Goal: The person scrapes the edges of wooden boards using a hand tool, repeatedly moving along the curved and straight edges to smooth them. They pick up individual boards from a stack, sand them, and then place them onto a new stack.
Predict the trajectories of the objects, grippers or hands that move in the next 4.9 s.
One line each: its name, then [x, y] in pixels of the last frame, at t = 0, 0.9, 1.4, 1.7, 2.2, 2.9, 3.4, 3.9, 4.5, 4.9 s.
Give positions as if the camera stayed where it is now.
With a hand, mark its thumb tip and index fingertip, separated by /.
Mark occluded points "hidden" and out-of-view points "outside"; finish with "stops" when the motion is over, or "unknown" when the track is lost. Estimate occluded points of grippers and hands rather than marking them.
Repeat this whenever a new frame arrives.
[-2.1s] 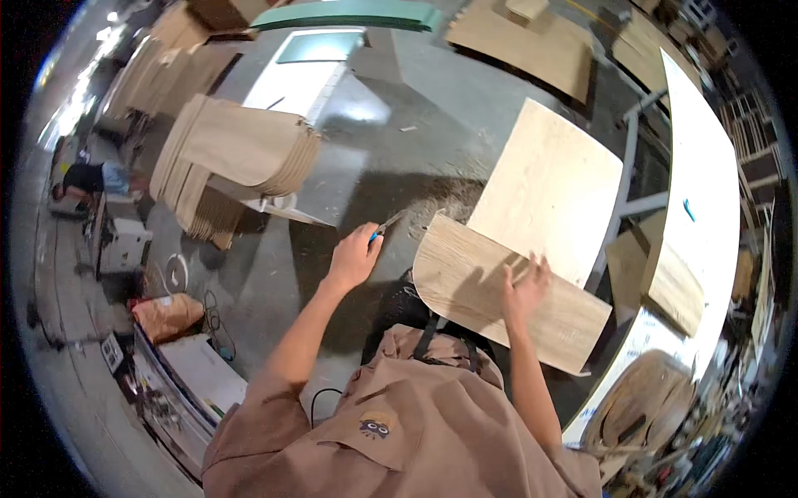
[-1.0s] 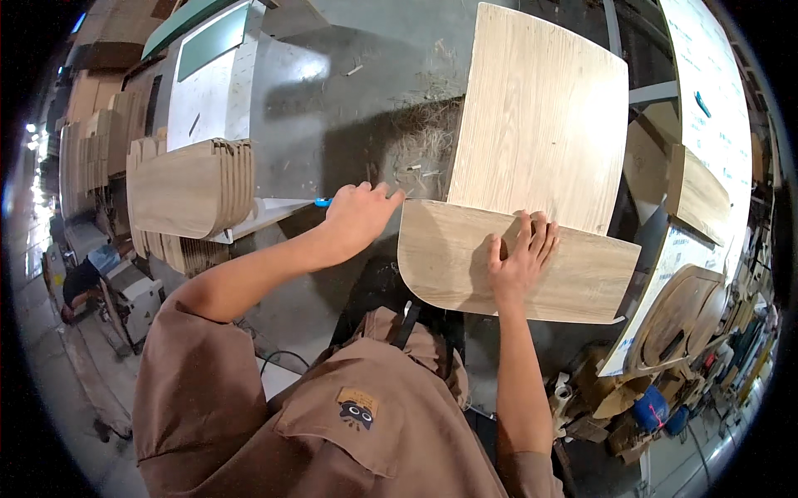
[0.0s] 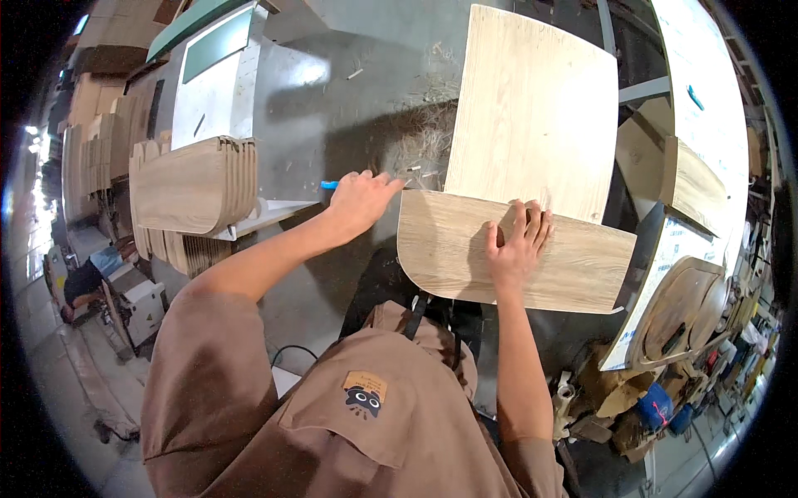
wooden board with one rounded corner: [511, 251] [507, 253] [510, 244] [509, 227] [516, 197] [496, 216] [504, 213] [520, 216] [511, 207] [514, 217]
blue utility knife: [362, 184] [327, 196] [377, 189] [344, 196] [350, 233] [358, 278] [378, 284] [403, 275] [400, 274] [402, 304]
left hand: [380, 194]/[393, 184] [353, 198]/[360, 188] [392, 194]/[391, 182] [369, 173]/[364, 173] [404, 187]/[399, 187] [360, 255]/[354, 242] [380, 259]/[382, 264] [415, 262]/[412, 271] [412, 261]/[412, 265] [408, 293]/[404, 285]
right hand: [493, 221]/[518, 200] [488, 220]/[513, 199] [491, 224]/[517, 200] [588, 237]/[615, 236] [669, 246]/[649, 234] [599, 263]/[588, 253] [594, 257]/[618, 257] [548, 236]/[583, 216] [483, 201]/[495, 169] [487, 213]/[496, 183]

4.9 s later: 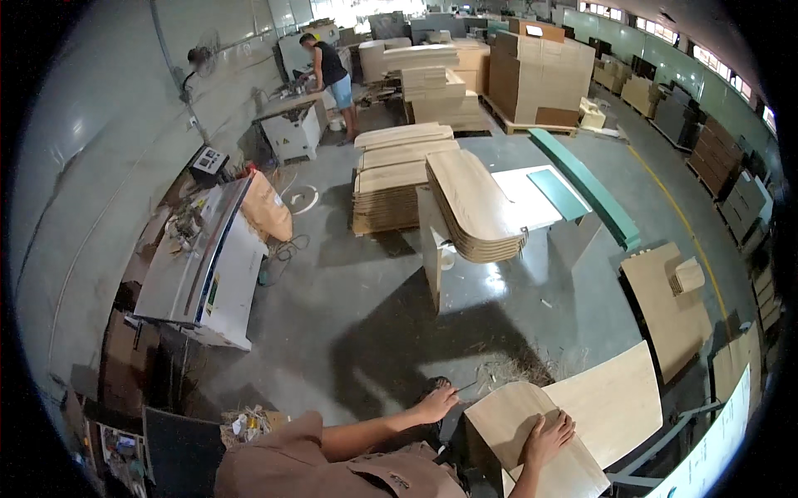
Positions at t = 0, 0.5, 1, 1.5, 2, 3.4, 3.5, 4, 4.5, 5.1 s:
blue utility knife: [443, 398] [433, 421] [431, 421] [410, 369] [273, 132] [460, 380] [465, 396] [471, 401] [450, 405] [460, 410]
left hand: [460, 399]/[457, 395] [447, 425]/[457, 405] [442, 430]/[456, 411] [422, 367]/[423, 346] [333, 81]/[324, 74] [477, 389]/[465, 369] [479, 404]/[469, 395] [483, 407]/[476, 401] [464, 405]/[460, 406] [474, 406]/[471, 408]
right hand: [544, 420]/[565, 414] [542, 423]/[564, 417] [540, 414]/[559, 413] [539, 416]/[561, 411] outside [545, 422]/[560, 421] [546, 426]/[561, 425] [553, 416]/[571, 414] [549, 408]/[567, 408] [561, 413]/[575, 413]

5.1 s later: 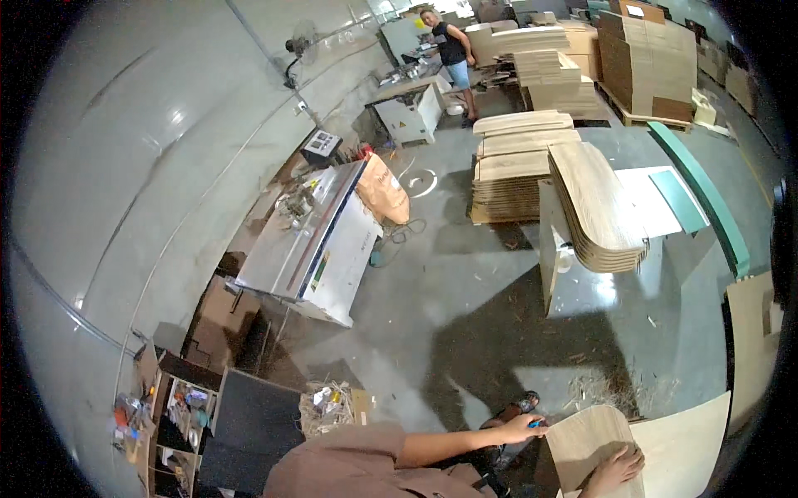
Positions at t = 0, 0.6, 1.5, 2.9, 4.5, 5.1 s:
blue utility knife: [535, 425] [531, 423] [510, 425] [508, 421] [579, 385] [520, 425]
left hand: [550, 424]/[547, 424] [546, 429]/[542, 430] [511, 435]/[530, 419] [509, 430]/[531, 419] [577, 397]/[583, 400] [521, 434]/[542, 424]
right hand: [629, 446]/[641, 449] [629, 441]/[639, 443] [616, 430]/[631, 426] [615, 430]/[630, 426] [601, 435]/[621, 425] [591, 440]/[613, 428]

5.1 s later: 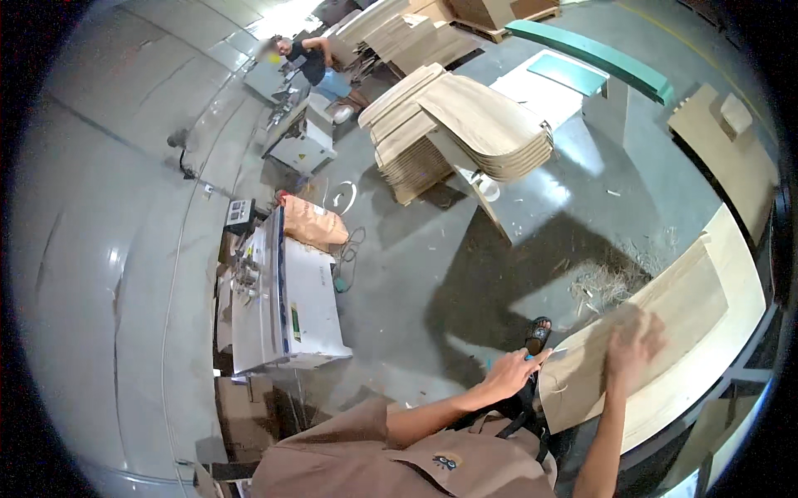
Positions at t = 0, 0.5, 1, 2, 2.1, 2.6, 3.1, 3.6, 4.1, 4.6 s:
blue utility knife: [530, 357] [528, 359] [522, 360] [584, 309] [597, 300] [654, 246] [679, 224] [662, 219] [673, 217] [670, 221]
left hand: [537, 365]/[551, 345] [534, 370]/[542, 363] [529, 370]/[546, 355] [585, 319]/[604, 309] [598, 310]/[616, 300] [657, 258]/[670, 251] [682, 230]/[690, 228] [666, 227]/[664, 218] [672, 221]/[663, 210] [671, 226]/[662, 216]
right hand: [612, 336]/[628, 313] [640, 335]/[666, 324] [635, 337]/[659, 324] [629, 344]/[655, 326] [628, 345]/[653, 327] [624, 346]/[648, 331] [625, 346]/[649, 331] [616, 353]/[640, 334] stops

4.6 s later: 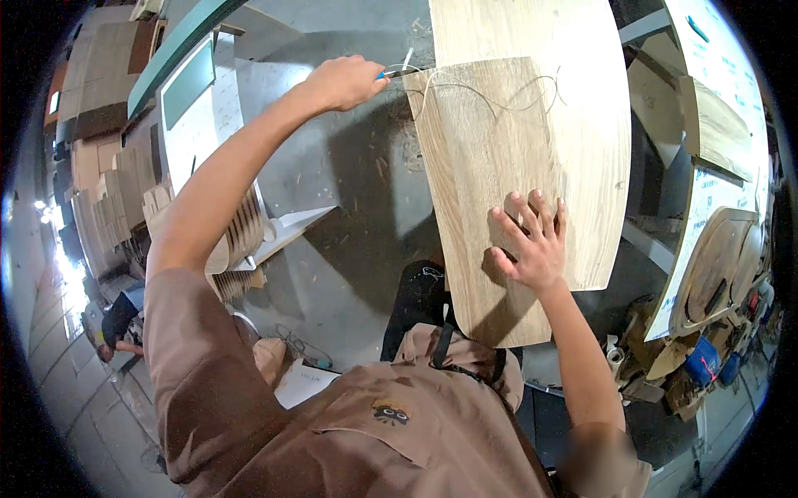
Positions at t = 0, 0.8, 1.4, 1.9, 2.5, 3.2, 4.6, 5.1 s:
wooden board with one rounded corner: [485, 202] [497, 192] [489, 203] [499, 202] [495, 227] [492, 250] [493, 239] [471, 238]
blue utility knife: [382, 76] [362, 119] [349, 126] [371, 120] [419, 318] [473, 347] [468, 341] [424, 336]
left hand: [387, 81]/[370, 82] [375, 111]/[372, 105] [361, 123]/[361, 121] [402, 114]/[423, 90] [437, 317]/[452, 302] [476, 340]/[471, 326] [468, 333]/[460, 323] [424, 328]/[423, 322]
right hand: [496, 246]/[497, 211] [482, 243]/[485, 203] [499, 235]/[495, 197] [501, 236]/[494, 188] [492, 218]/[485, 177] [488, 214]/[483, 172] [477, 215]/[469, 175] [463, 213]/[461, 181]

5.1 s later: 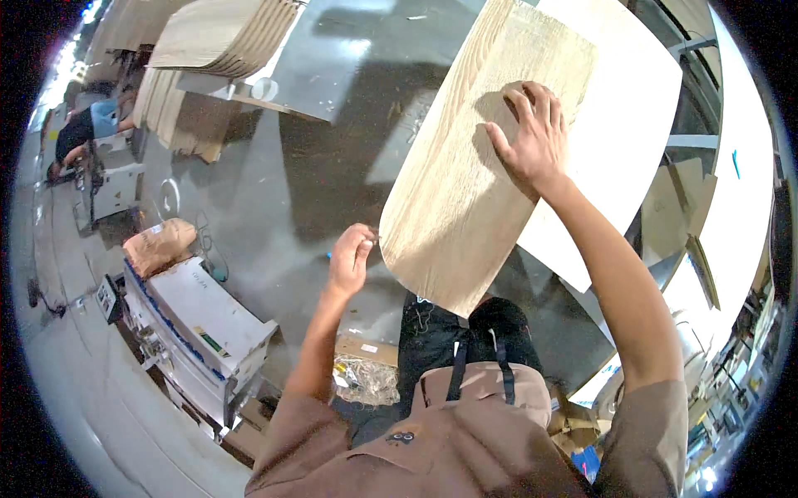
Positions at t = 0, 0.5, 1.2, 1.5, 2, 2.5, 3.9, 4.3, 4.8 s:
wooden board with one rounded corner: [486, 156] [503, 126] [510, 116] [501, 134] [485, 170] [481, 171] [573, 52] [517, 138] [512, 125]
blue utility knife: [363, 247] [410, 106] outside [429, 52] [403, 319] [420, 329] [380, 210] [371, 225] [327, 276]
left hand: [369, 235]/[370, 233] [444, 114]/[439, 112] outside [459, 69]/[487, 65] [428, 322]/[441, 309] [457, 316]/[459, 291] [406, 213]/[404, 192] [406, 222]/[407, 210] [346, 251]/[345, 257]
right hand: [494, 124]/[512, 94] [504, 146]/[515, 111] [502, 148]/[515, 114] [506, 140]/[522, 108] [504, 118]/[517, 89] [501, 109]/[517, 78] [644, 47]/[630, 56] [564, 102]/[597, 114] [520, 113]/[557, 94]

